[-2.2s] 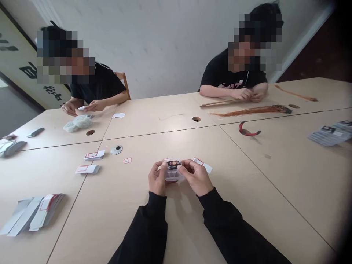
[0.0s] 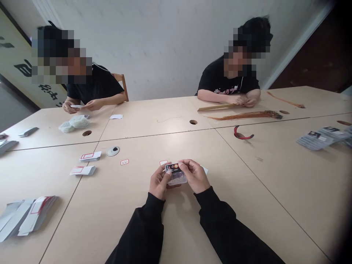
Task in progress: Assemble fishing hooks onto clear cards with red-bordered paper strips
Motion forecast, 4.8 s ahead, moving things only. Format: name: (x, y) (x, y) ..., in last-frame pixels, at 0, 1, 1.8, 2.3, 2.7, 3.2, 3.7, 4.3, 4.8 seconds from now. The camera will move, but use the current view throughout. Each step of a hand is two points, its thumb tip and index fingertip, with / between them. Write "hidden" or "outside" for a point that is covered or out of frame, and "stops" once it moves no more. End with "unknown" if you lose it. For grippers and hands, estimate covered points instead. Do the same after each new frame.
clear plastic hook box with black label: (175, 174) (171, 170) (171, 168) (174, 169) (175, 169) (173, 165) (175, 166) (178, 169) (179, 169)
white paper strip with red-bordered label: (205, 169) (197, 168) (190, 165) (184, 173) (191, 169) (189, 171) (185, 172) stops
left hand: (173, 170)/(171, 163) (170, 172)/(164, 163) (171, 173)/(169, 168) (177, 173)/(175, 172) (177, 173)/(168, 164) (173, 171)/(166, 161) (174, 175)/(166, 159) (177, 180)/(172, 162) (177, 176)/(173, 162)
right hand: (179, 163)/(178, 164) (194, 167)/(196, 166) (187, 163)/(187, 161) (178, 171)/(176, 165) (184, 167)/(185, 167) (183, 169)/(183, 166) (182, 171)/(181, 169) (182, 173)/(178, 171) (182, 173)/(178, 171)

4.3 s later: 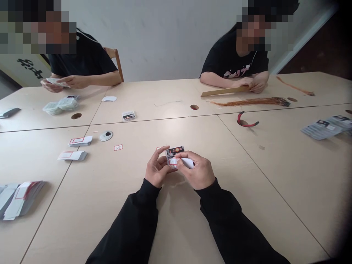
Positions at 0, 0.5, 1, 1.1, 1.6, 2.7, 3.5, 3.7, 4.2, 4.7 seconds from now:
left hand: (174, 167)/(169, 148) (173, 163)/(170, 148) (174, 162)/(170, 148) (174, 162)/(170, 148) (174, 162)/(170, 148) (174, 161)/(170, 148) (176, 160)/(170, 149) (176, 160)/(170, 149) (176, 160)/(170, 149) (172, 162)/(170, 148)

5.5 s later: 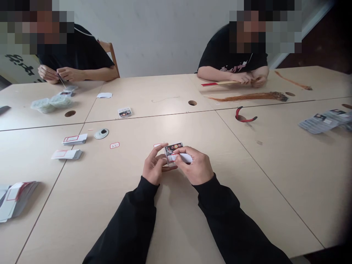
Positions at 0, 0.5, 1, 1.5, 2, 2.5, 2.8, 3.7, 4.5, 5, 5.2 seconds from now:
white paper strip with red-bordered label: (181, 158) (181, 158) (182, 156) (204, 153) (213, 155) stops
left hand: (169, 159)/(168, 145) (175, 158)/(168, 144) (177, 162)/(167, 144) (175, 161)/(164, 143) (175, 162)/(164, 144) (175, 163)/(165, 144) (176, 163)/(165, 144) (174, 163)/(164, 144) (168, 159)/(162, 143) (170, 159)/(161, 144) (172, 159)/(162, 145)
right hand: (179, 156)/(174, 154) (177, 154)/(175, 154) (177, 154)/(175, 151) (189, 147)/(190, 143) (179, 153)/(180, 157) (179, 153)/(180, 157) (179, 153)/(181, 157) (178, 150)/(179, 152) (176, 153)/(175, 150) (175, 154)/(178, 156) (175, 154)/(177, 157)

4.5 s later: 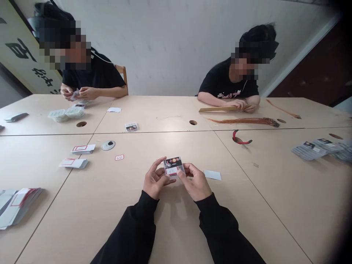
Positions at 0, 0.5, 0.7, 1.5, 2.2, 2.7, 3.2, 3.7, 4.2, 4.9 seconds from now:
clear plastic hook box with black label: (174, 167) (172, 166) (172, 166) (171, 165) (220, 156) (225, 158) stops
white paper strip with red-bordered label: (212, 175) (212, 175) (212, 175) (212, 175) (212, 175) (215, 174) (212, 177) (137, 199) (4, 210) (8, 206)
left hand: (171, 175)/(165, 158) (173, 175)/(165, 160) (174, 175)/(166, 161) (172, 171)/(163, 159) (169, 166)/(165, 157) (172, 168)/(166, 158) (176, 177)/(174, 168) (138, 187)/(139, 186) (0, 199)/(4, 198) (23, 207)/(10, 196)
right hand: (178, 169)/(177, 167) (177, 171)/(179, 173) (177, 170)/(179, 173) (178, 170)/(184, 169) (213, 163)/(225, 153) (210, 172)/(222, 165) (217, 174)/(218, 173) (155, 221)/(146, 216) (156, 215)/(151, 212) (156, 213)/(153, 212)

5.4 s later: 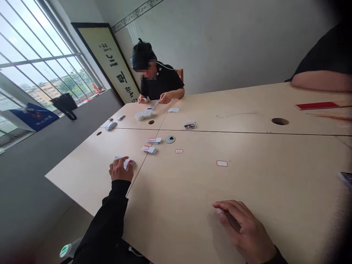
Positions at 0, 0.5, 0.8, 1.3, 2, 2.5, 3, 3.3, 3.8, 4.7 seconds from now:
clear plastic hook box with black label: (190, 125) (189, 125) (195, 135) (209, 160) (230, 174) (228, 175) (230, 175) (230, 174) (230, 175) (236, 176)
left hand: (130, 163)/(130, 158) (188, 135)/(190, 129) (185, 129)/(187, 124) (207, 166)/(209, 148) (229, 174)/(220, 160) (223, 165)/(223, 163) (231, 178)/(224, 162) (232, 177)/(225, 161) (231, 175)/(224, 162) (197, 158)/(194, 152)
right hand: (220, 210)/(214, 207) (223, 206)/(215, 204) (223, 204)/(215, 203) (236, 199)/(227, 196) (241, 175)/(235, 168) (239, 176)/(234, 170) (242, 176)/(238, 167) (245, 176)/(246, 163) (245, 176)/(244, 166) (256, 178)/(252, 167)

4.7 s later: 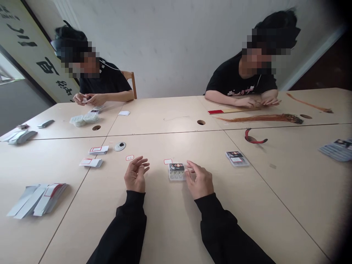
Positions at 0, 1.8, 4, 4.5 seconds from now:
left hand: (144, 164)/(142, 158) (83, 158)/(79, 163) unknown
right hand: (188, 170)/(186, 162) (187, 173)/(183, 166) (181, 181)/(185, 160) (181, 180)/(183, 163)

